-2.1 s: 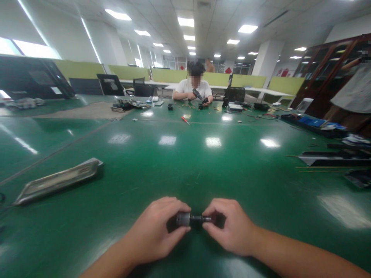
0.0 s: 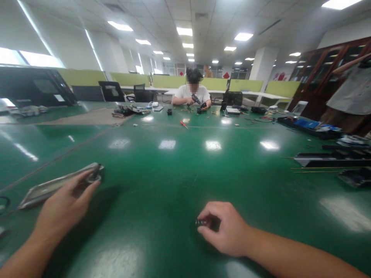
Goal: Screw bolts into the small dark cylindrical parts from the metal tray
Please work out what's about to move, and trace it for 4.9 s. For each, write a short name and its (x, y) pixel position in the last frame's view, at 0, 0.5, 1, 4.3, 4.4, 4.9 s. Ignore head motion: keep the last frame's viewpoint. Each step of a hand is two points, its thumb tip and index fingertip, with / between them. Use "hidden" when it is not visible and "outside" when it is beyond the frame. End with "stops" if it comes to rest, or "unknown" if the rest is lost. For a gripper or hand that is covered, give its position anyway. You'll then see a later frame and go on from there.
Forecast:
dark cylindrical part with metal shaft: (93, 177) (86, 183) (70, 197) (188, 244) (187, 243) (186, 229)
small black coil spring: (201, 222) (201, 226) (196, 226) (194, 242) (193, 239) (194, 226)
right hand: (201, 230)/(200, 226) (201, 234)/(199, 230) (192, 237)/(189, 228) (189, 266)/(192, 229) (190, 269)/(193, 233) (196, 243)/(193, 227)

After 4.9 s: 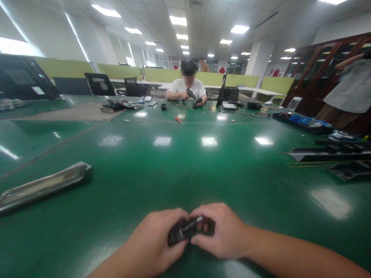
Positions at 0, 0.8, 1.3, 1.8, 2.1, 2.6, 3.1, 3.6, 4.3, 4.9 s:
dark cylindrical part with metal shaft: (181, 232) (182, 233) (181, 231) (181, 230) (180, 230) (179, 229) (179, 228) (178, 227) (176, 225) (174, 221)
small black coil spring: (190, 226) (196, 229) (195, 229) (195, 228) (195, 228) (195, 227) (195, 226) (196, 224) (197, 222) (200, 218)
left hand: (182, 241)/(190, 230) (183, 242)/(186, 232) (181, 241)/(185, 229) (181, 238)/(184, 229) (181, 237)/(184, 228) (180, 237)/(183, 227) (179, 236)/(182, 226) (178, 234)/(181, 224) (176, 231)/(180, 221) (174, 227)/(176, 217)
right hand: (193, 245)/(189, 228) (193, 241)/(189, 234) (195, 238)/(191, 233) (194, 238)/(192, 233) (194, 236)/(192, 232) (194, 235)/(193, 231) (195, 233)/(194, 230) (195, 231)/(194, 228) (197, 230)/(195, 227) (197, 226)/(196, 223)

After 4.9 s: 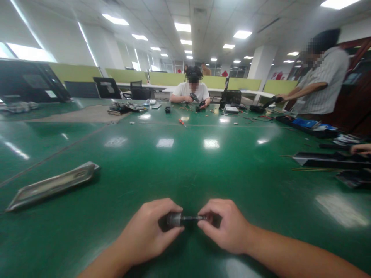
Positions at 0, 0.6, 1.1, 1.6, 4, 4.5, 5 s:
dark cylindrical part with metal shaft: (178, 220) (165, 199) (126, 200) (60, 203) hidden hidden (110, 177)
small black coil spring: (203, 219) (203, 219) (200, 226) (196, 230) hidden hidden hidden
left hand: (178, 226)/(180, 217) (169, 205)/(166, 195) unknown
right hand: (200, 225)/(199, 223) (200, 225)/(200, 222) (198, 235)/(197, 230) (190, 244)/(186, 234) outside/(183, 262) outside/(183, 264) (196, 236)/(192, 224)

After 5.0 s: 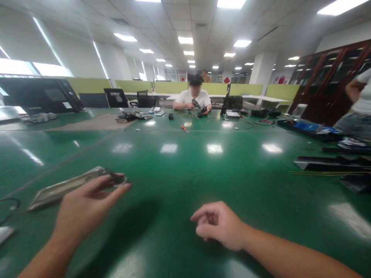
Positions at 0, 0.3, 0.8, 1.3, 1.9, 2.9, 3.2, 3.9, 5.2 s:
dark cylindrical part with metal shaft: (118, 180) (181, 223) (182, 228) (185, 228) (185, 227) (185, 225) (184, 225) (184, 224) (181, 222)
small black coil spring: hidden (186, 220) (194, 227) (196, 227) (196, 226) (197, 224) (197, 224) (196, 222) (195, 220)
left hand: (126, 187)/(120, 178) (181, 226)/(189, 222) (178, 234)/(190, 219) (184, 235)/(191, 220) (185, 234)/(191, 224) (184, 231)/(189, 221) (185, 230)/(190, 220) (183, 230)/(188, 219) (182, 227)/(186, 217)
right hand: (194, 235)/(190, 224) (195, 244)/(191, 218) (195, 245)/(191, 227) (195, 236)/(190, 228) (196, 234)/(191, 230) (197, 232)/(193, 229) (197, 231)/(193, 228) (197, 230)/(193, 229) (198, 225)/(195, 226)

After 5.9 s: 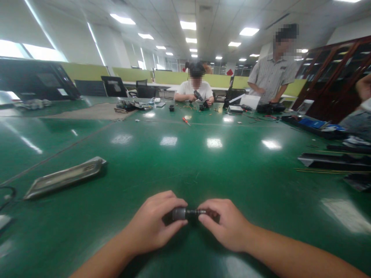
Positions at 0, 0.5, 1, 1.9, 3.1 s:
dark cylindrical part with metal shaft: (183, 214) (182, 213) (181, 212) (178, 210) (176, 208)
left hand: (182, 218)/(188, 208) (181, 218)/(187, 208) (180, 218)/(186, 208) (179, 215)/(184, 205) (177, 213)/(182, 203)

